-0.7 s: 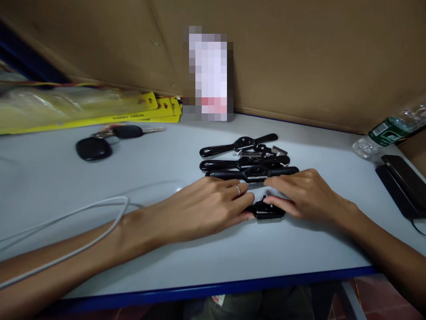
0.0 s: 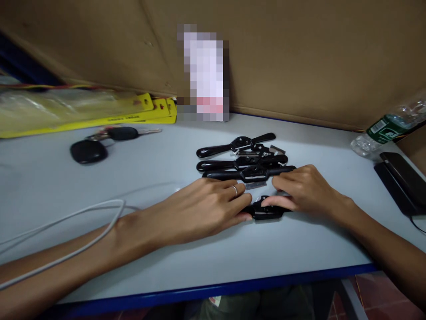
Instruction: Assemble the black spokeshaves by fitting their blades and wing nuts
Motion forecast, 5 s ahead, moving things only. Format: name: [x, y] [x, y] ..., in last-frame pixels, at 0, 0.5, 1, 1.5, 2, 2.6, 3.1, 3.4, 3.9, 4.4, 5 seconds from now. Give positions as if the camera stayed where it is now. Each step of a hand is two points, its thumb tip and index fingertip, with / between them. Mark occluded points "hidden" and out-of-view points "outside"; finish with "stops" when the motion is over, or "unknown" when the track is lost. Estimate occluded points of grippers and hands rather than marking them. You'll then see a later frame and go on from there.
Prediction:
right hand: [263, 194]/[282, 193] [271, 192]/[274, 204] [262, 196]/[269, 196] [264, 188]/[282, 200] [269, 193]/[272, 204] [262, 199]/[277, 192] [269, 191]/[276, 206] [261, 199]/[278, 194] [270, 192]/[275, 207] [259, 203]/[276, 195] [269, 191]/[274, 204]

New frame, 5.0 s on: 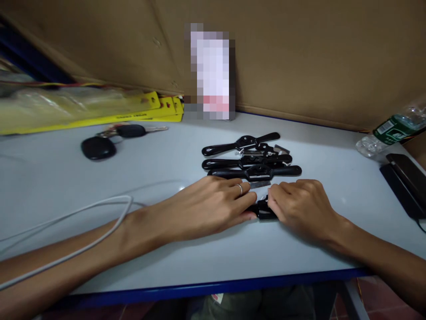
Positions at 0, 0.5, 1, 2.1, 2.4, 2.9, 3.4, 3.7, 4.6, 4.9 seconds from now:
black spokeshave: [266, 211] [267, 200] stops
left hand: [257, 212]/[242, 206] [255, 203]/[243, 202] [256, 205]/[257, 189] [255, 208]/[254, 192] [254, 208]/[253, 194] stops
right hand: [273, 190]/[278, 203] [284, 201]/[280, 194] [286, 202]/[272, 196] [301, 203]/[285, 204] [300, 203]/[282, 202] [300, 204]/[286, 206] [304, 204]/[276, 194] [305, 202]/[282, 202] stops

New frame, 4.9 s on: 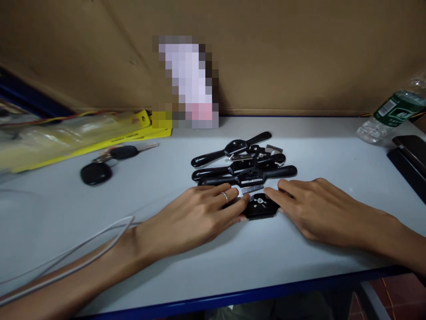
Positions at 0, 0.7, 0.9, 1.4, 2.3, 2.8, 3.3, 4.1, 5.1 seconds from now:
black spokeshave: [260, 207] [257, 209] [256, 209] [257, 210] [259, 211] [261, 210] [261, 209] [262, 209] [265, 233]
silver wing nut: [260, 202] [256, 200] hidden hidden hidden [261, 204] [261, 204] [261, 204] [268, 224]
left hand: [245, 214]/[245, 202] [246, 214]/[243, 204] [245, 214]/[241, 206] [245, 214]/[243, 206] [246, 216]/[243, 207] [246, 215]/[246, 204] [245, 216]/[244, 206] [245, 216]/[245, 206] [236, 208]/[259, 211]
right hand: [300, 203]/[278, 204] [293, 209]/[260, 204] [286, 202]/[259, 199] [281, 199]/[259, 196] [283, 201]/[260, 199] [287, 212]/[282, 208] [291, 208]/[272, 203] [294, 208]/[277, 207] [269, 229]/[266, 224]

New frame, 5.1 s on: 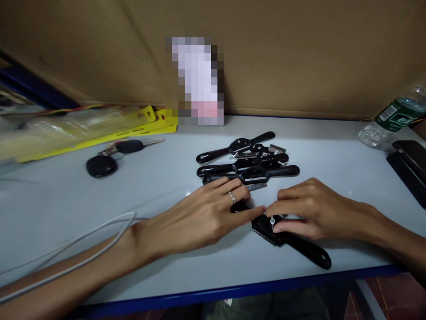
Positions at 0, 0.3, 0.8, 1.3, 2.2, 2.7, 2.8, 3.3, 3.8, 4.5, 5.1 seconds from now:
black spokeshave: [270, 228] [269, 228] [269, 228] [269, 221] [315, 166] [315, 163] stops
silver wing nut: [272, 220] [273, 220] [273, 221] [270, 213] [315, 161] stops
black spokeshave: [254, 176] [254, 176] [254, 176] [254, 175] [256, 175] [273, 228] [273, 232] [270, 214] stops
grey steel blade: [256, 186] [256, 186] [256, 186] [256, 186] [256, 186] [253, 182] [253, 183] [285, 195] [276, 198] [269, 206] [270, 208]
left hand: [241, 204]/[263, 208] [242, 205]/[262, 208] [243, 207]/[261, 209] [237, 183]/[239, 175] [231, 184]/[238, 179] [231, 222]/[256, 221] [231, 226]/[255, 224] [233, 213]/[248, 215] [245, 209]/[249, 210] [247, 211]/[252, 211] [246, 212]/[252, 211]
right hand: [273, 225]/[269, 221] [271, 226]/[273, 223] [271, 223]/[278, 225] [268, 234]/[278, 213] [336, 157]/[332, 159] [285, 183]/[261, 177] [283, 190]/[262, 188] [291, 204]/[288, 193] [281, 196]/[285, 195] [273, 197]/[279, 207] [272, 200]/[277, 208]

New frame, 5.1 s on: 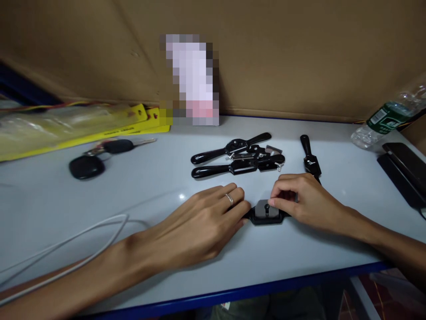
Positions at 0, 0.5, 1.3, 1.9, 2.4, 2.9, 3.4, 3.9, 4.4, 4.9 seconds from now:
black cap plate: [266, 164] [266, 164] [266, 164] [266, 164] [266, 164] [278, 187] [282, 185] [267, 203] [266, 210] [266, 210]
silver wing nut: [280, 167] [280, 167] [281, 176] [279, 177] [284, 172] [288, 178] [288, 178] [288, 178] [288, 178] [283, 185]
right hand: [269, 201]/[273, 209] [289, 165]/[281, 163] [284, 176]/[283, 175] [286, 178]/[275, 183] [285, 174]/[280, 174] [278, 181]/[282, 176] [279, 186]/[285, 180] [273, 195]/[259, 199] [298, 164]/[287, 170] [281, 187]/[282, 193]

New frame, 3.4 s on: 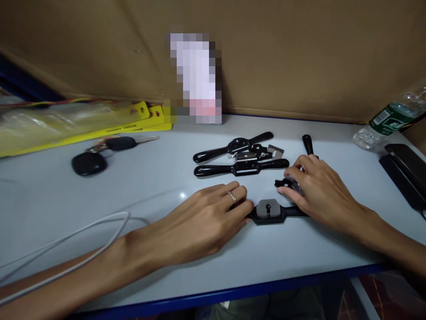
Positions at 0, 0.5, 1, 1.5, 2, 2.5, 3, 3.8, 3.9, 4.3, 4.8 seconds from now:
black cap plate: [284, 184] [270, 202] [269, 209] [268, 209] [268, 210] [267, 209] [267, 208] [265, 208] stops
silver wing nut: [290, 178] [290, 178] [290, 178] [285, 184] [270, 205] [267, 200] [267, 202] [267, 204] [268, 203] hidden hidden
left hand: [246, 214]/[250, 211] [245, 213]/[248, 211] [246, 213]/[249, 212] [245, 213]/[249, 212] [244, 211]/[245, 215] [244, 211]/[245, 215] [243, 212]/[243, 217] stops
right hand: [281, 186]/[287, 180] [275, 194]/[261, 198] [301, 164]/[290, 169] [284, 186]/[284, 193] [268, 200]/[268, 206] [267, 194]/[271, 202] [272, 193]/[266, 200] [263, 209]/[267, 197] [265, 206]/[270, 202] [267, 200]/[273, 208] [269, 195]/[273, 206]

